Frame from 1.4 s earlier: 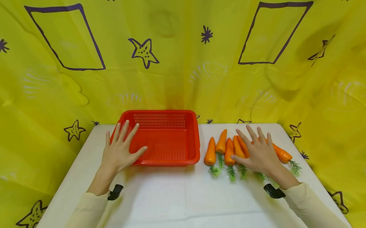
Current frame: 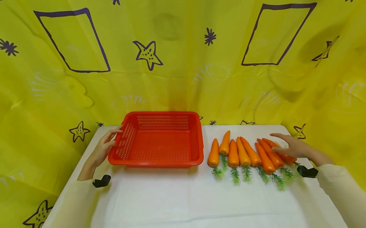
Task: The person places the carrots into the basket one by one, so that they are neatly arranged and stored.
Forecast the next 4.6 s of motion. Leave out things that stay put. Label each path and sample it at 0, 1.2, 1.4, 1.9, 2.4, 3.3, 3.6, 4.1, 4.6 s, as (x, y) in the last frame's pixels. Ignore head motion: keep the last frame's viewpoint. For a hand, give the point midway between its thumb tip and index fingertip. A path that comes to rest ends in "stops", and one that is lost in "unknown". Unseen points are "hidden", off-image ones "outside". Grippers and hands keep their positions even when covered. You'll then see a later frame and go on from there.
orange toy carrot: (283, 153) (283, 154) (283, 153) (279, 140) (262, 129) (201, 116) (180, 120) (158, 130) (146, 141)
right hand: (274, 143) (278, 150) (278, 149) (277, 136) (262, 125) (200, 110) (179, 116) (157, 126) (144, 136)

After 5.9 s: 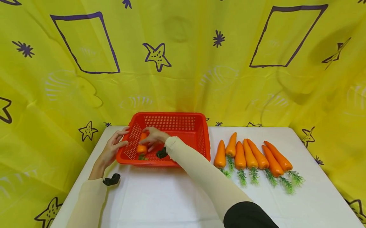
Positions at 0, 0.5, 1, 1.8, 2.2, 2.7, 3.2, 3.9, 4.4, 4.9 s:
right hand: (143, 138) (149, 134) (168, 129) (228, 124) (259, 130) (275, 134) (277, 146) (278, 152) stops

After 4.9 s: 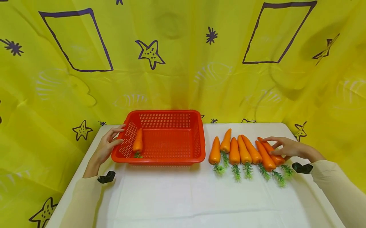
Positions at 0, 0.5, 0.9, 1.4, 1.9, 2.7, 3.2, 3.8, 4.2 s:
orange toy carrot: (272, 152) (274, 149) (276, 140) (267, 127) (245, 118) (194, 115) (167, 125) (154, 137) (148, 141)
right hand: (269, 148) (271, 146) (273, 137) (266, 123) (244, 113) (192, 109) (164, 121) (152, 133) (146, 136)

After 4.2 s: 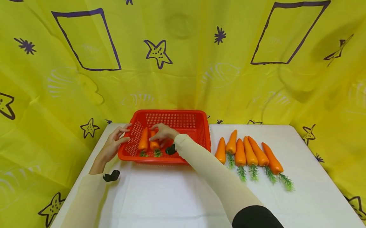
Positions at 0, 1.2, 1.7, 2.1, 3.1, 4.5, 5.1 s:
right hand: (152, 135) (152, 134) (157, 131) (167, 126) (251, 125) (276, 150) (273, 153)

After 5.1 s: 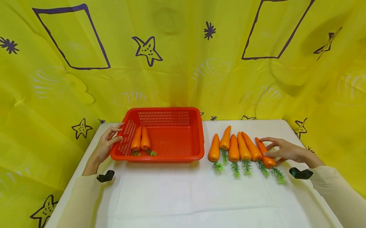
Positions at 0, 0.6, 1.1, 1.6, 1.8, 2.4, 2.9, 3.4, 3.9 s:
orange toy carrot: (265, 153) (265, 153) (266, 155) (268, 156) (269, 151) (269, 132) (264, 127) (247, 123) (226, 118)
right hand: (266, 148) (265, 148) (264, 149) (266, 149) (268, 145) (272, 126) (267, 121) (250, 117) (228, 112)

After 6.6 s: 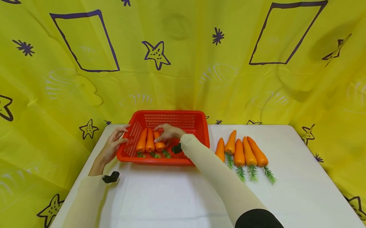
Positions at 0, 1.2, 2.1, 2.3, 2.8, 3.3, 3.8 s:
right hand: (156, 137) (160, 135) (178, 127) (187, 125) (223, 122) (254, 127) (258, 130)

